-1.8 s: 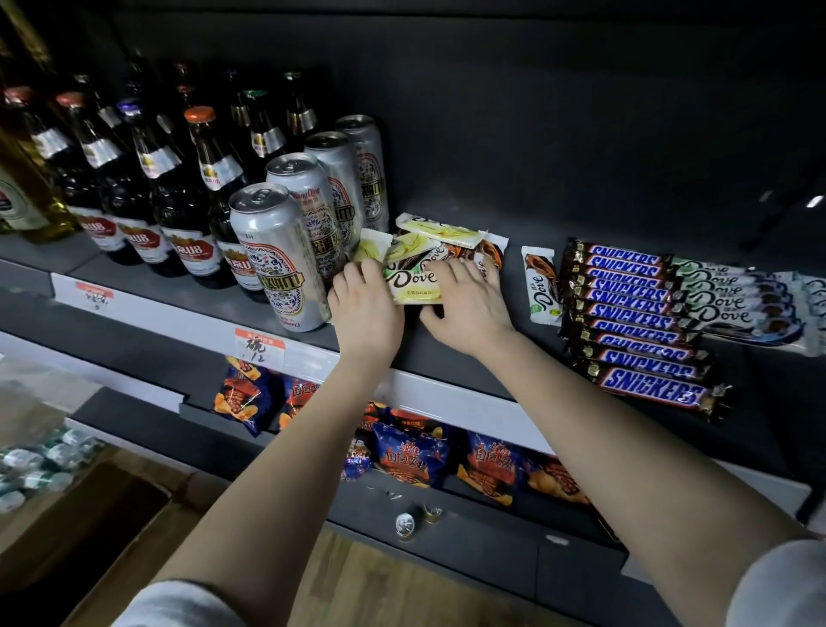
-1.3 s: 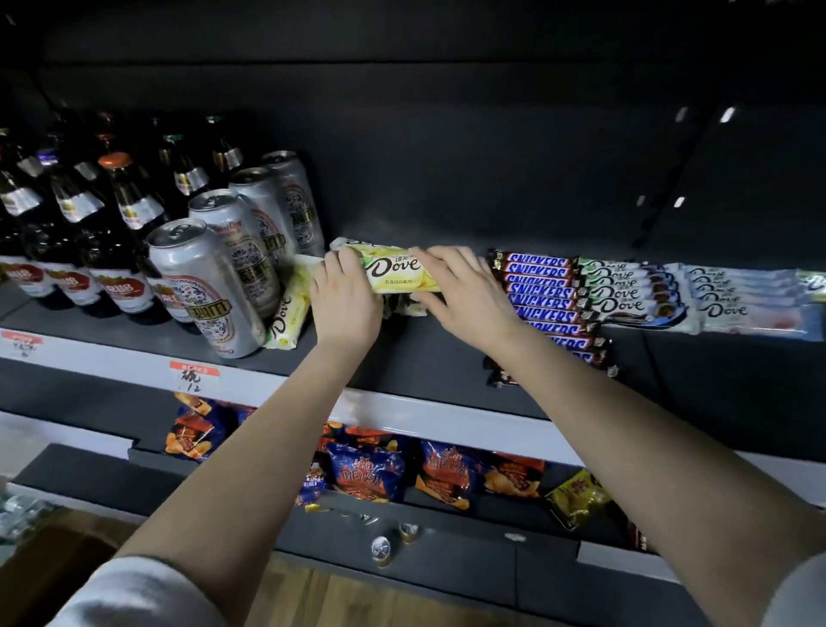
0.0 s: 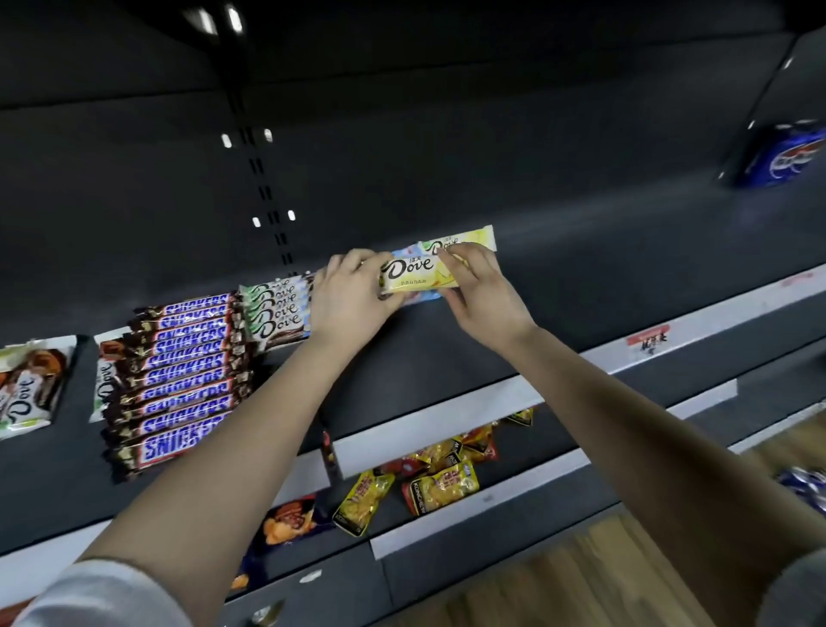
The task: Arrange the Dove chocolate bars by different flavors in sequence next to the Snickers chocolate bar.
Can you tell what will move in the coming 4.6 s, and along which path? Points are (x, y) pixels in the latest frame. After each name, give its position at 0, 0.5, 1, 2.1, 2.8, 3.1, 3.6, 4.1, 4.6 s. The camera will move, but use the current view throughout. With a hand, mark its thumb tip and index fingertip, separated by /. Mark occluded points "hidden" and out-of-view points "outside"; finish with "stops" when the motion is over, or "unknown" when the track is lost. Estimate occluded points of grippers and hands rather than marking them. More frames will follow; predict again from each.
yellow Dove chocolate bar: (418, 270) (473, 279) (467, 267) (456, 251) stops
left hand: (407, 291)/(388, 254) (470, 291)/(450, 261) (454, 279)/(438, 251) (442, 275)/(420, 250) (298, 280)/(285, 252) (203, 301)/(196, 275) (38, 364)/(41, 339) outside (38, 409)/(0, 405)
right hand: (448, 288)/(446, 251) (503, 285)/(496, 253) (496, 270)/(486, 245) (462, 258)/(464, 243) (316, 266)/(315, 253) (238, 291)/(238, 276) (78, 344)/(80, 325) (47, 394)/outside (45, 385)/(6, 375)

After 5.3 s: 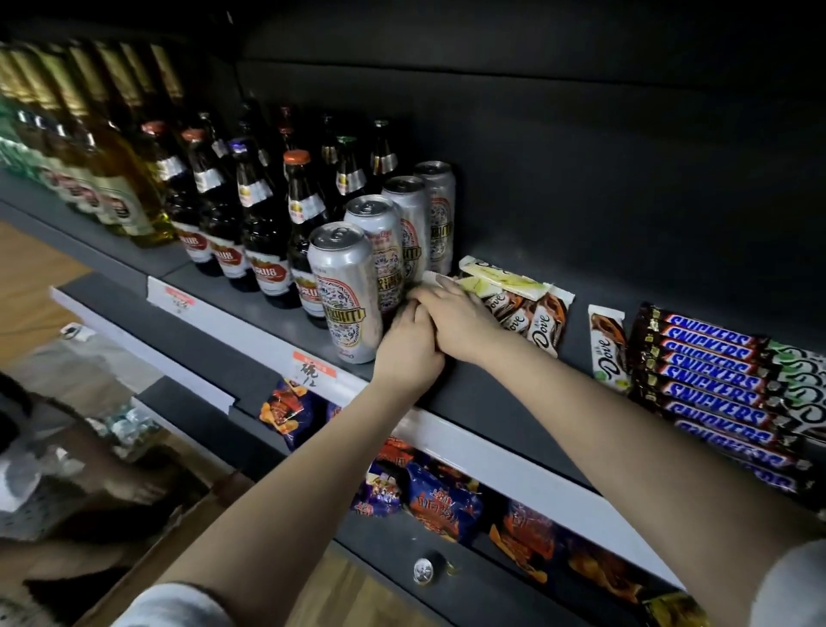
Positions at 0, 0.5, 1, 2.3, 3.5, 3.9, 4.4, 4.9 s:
yellow Dove chocolate bar: (429, 281) (440, 313) (472, 320) outside outside outside outside outside
left hand: (429, 341)/(420, 305) (436, 338)/(422, 299) (450, 342)/(445, 301) outside outside outside outside (803, 366)/(770, 318)
right hand: (433, 314)/(405, 289) (458, 330)/(450, 300) (494, 333)/(487, 292) outside outside outside outside outside

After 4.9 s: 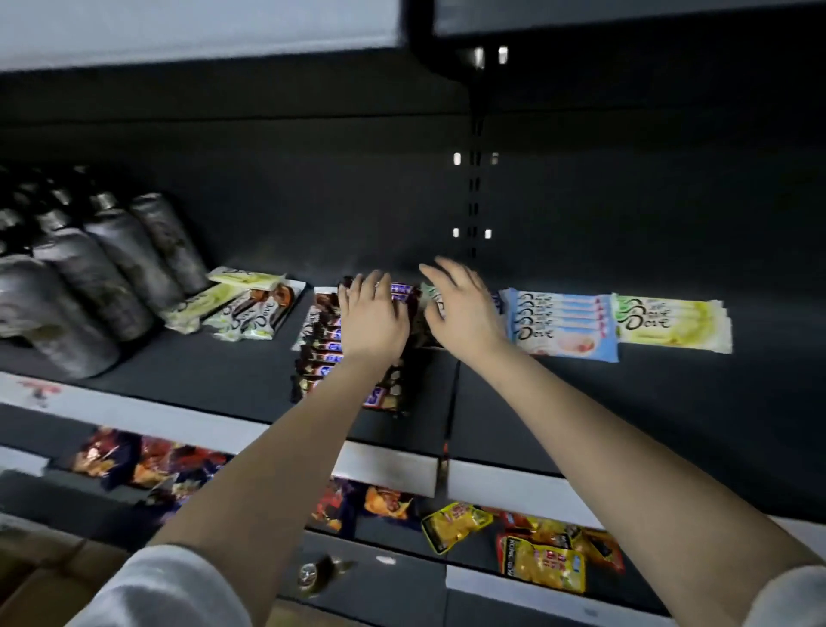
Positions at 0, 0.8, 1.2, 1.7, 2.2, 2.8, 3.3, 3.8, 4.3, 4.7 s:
yellow Dove chocolate bar: (203, 305) (206, 303) (209, 308) (212, 319) (220, 314) (245, 304) (384, 286) (620, 320) (696, 364) (669, 344)
left hand: (396, 296)/(382, 268) (160, 330)/(148, 306) (178, 328)/(160, 306) (181, 332)/(173, 304) (175, 322)/(170, 308) (199, 327)/(200, 294) (358, 305)/(350, 270) (592, 341)/(586, 300) (676, 376)/(656, 339) (630, 348)/(620, 325)
right hand: (433, 302)/(426, 267) (204, 324)/(192, 299) (210, 317)/(192, 288) (208, 319)/(188, 296) (199, 317)/(211, 295) (230, 316)/(249, 281) (402, 304)/(406, 262) (656, 342)/(662, 299) (738, 384)/(725, 345) (708, 361)/(688, 330)

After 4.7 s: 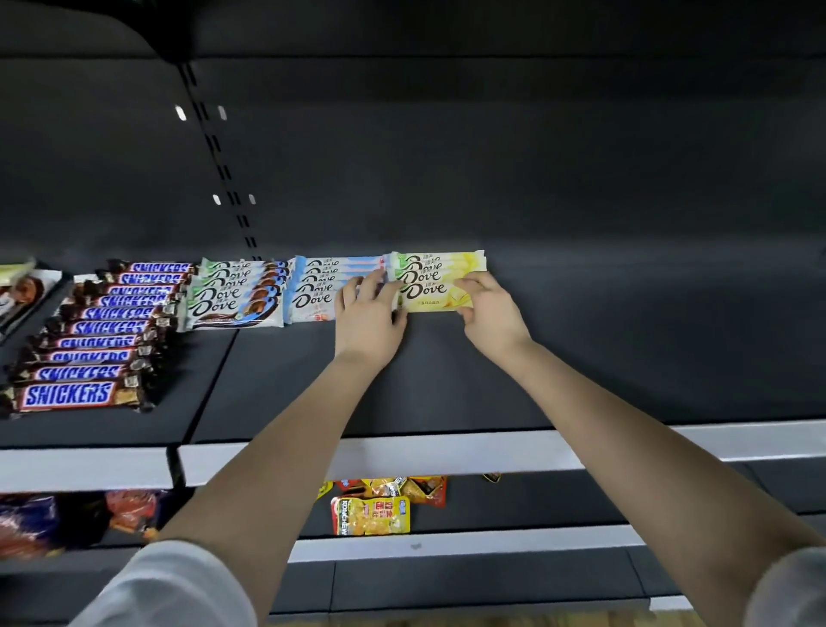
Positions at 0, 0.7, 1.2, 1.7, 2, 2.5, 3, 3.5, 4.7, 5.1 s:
yellow Dove chocolate bar: (13, 273) (13, 273) (13, 273) (13, 273) (13, 273) (13, 273) (13, 273) (13, 273) outside outside
left hand: (401, 303)/(396, 282) (393, 298)/(374, 274) (400, 299)/(376, 272) (400, 302)/(377, 274) (397, 301)/(376, 273) (375, 287)/(359, 254) (134, 257)/(141, 240) outside outside outside
right hand: (468, 307)/(455, 280) (454, 303)/(438, 293) (456, 301)/(453, 276) (458, 304)/(460, 274) (457, 303)/(461, 275) (432, 286)/(431, 256) (190, 270)/(189, 242) outside outside outside

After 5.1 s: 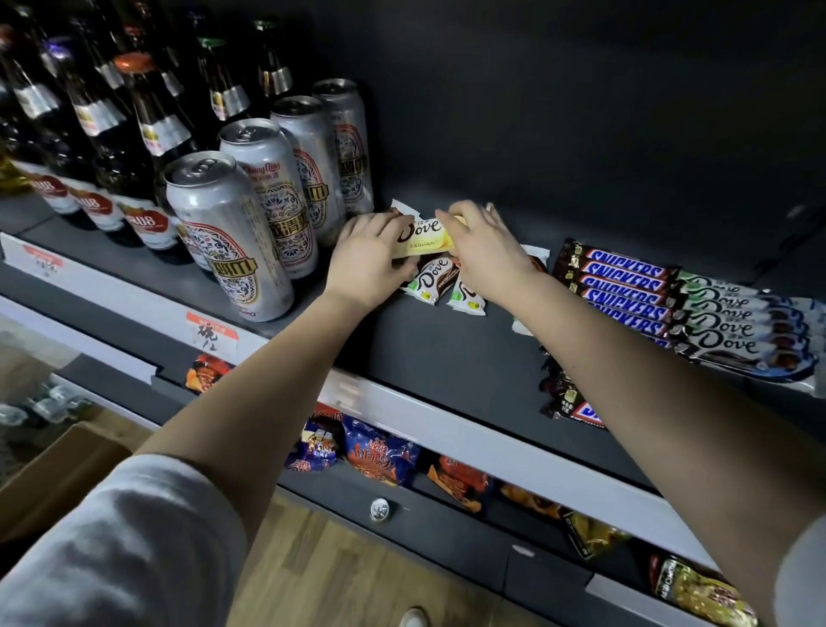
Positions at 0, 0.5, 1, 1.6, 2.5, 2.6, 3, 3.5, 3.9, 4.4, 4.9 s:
yellow Dove chocolate bar: (425, 237) (521, 216) outside outside outside outside outside outside outside outside outside
left hand: (414, 257)/(406, 221) (512, 239)/(512, 196) outside outside outside outside outside outside outside outside (542, 263)/(524, 245)
right hand: (466, 250)/(442, 199) (559, 243)/(562, 193) outside outside outside outside outside outside outside outside (609, 307)/(592, 283)

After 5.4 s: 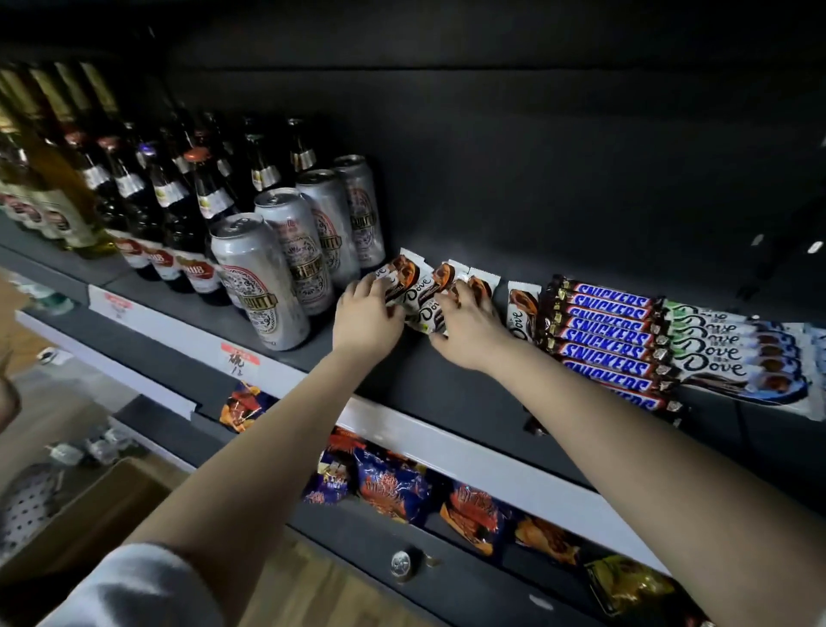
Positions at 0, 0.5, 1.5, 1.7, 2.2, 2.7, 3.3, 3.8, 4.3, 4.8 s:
brown and white Dove chocolate bar: (435, 296) (431, 290) (392, 322) (382, 313) (460, 292) (674, 289) outside outside outside outside
brown and white Dove chocolate bar: (480, 288) (472, 284) (458, 360) (449, 372) (449, 372) (449, 372) (449, 372) hidden hidden hidden
brown and white Dove chocolate bar: hidden (450, 282) (434, 362) (442, 356) (442, 356) (442, 356) hidden hidden hidden hidden
left hand: (396, 303)/(383, 276) (417, 307)/(427, 288) (393, 345)/(387, 290) (382, 337)/(376, 278) (446, 310)/(448, 273) (635, 303)/(648, 260) outside outside outside outside
right hand: (433, 330)/(440, 291) (423, 331)/(422, 305) (425, 328)/(417, 289) (405, 333)/(401, 282) (476, 307)/(489, 262) (708, 321)/(726, 275) outside outside outside outside

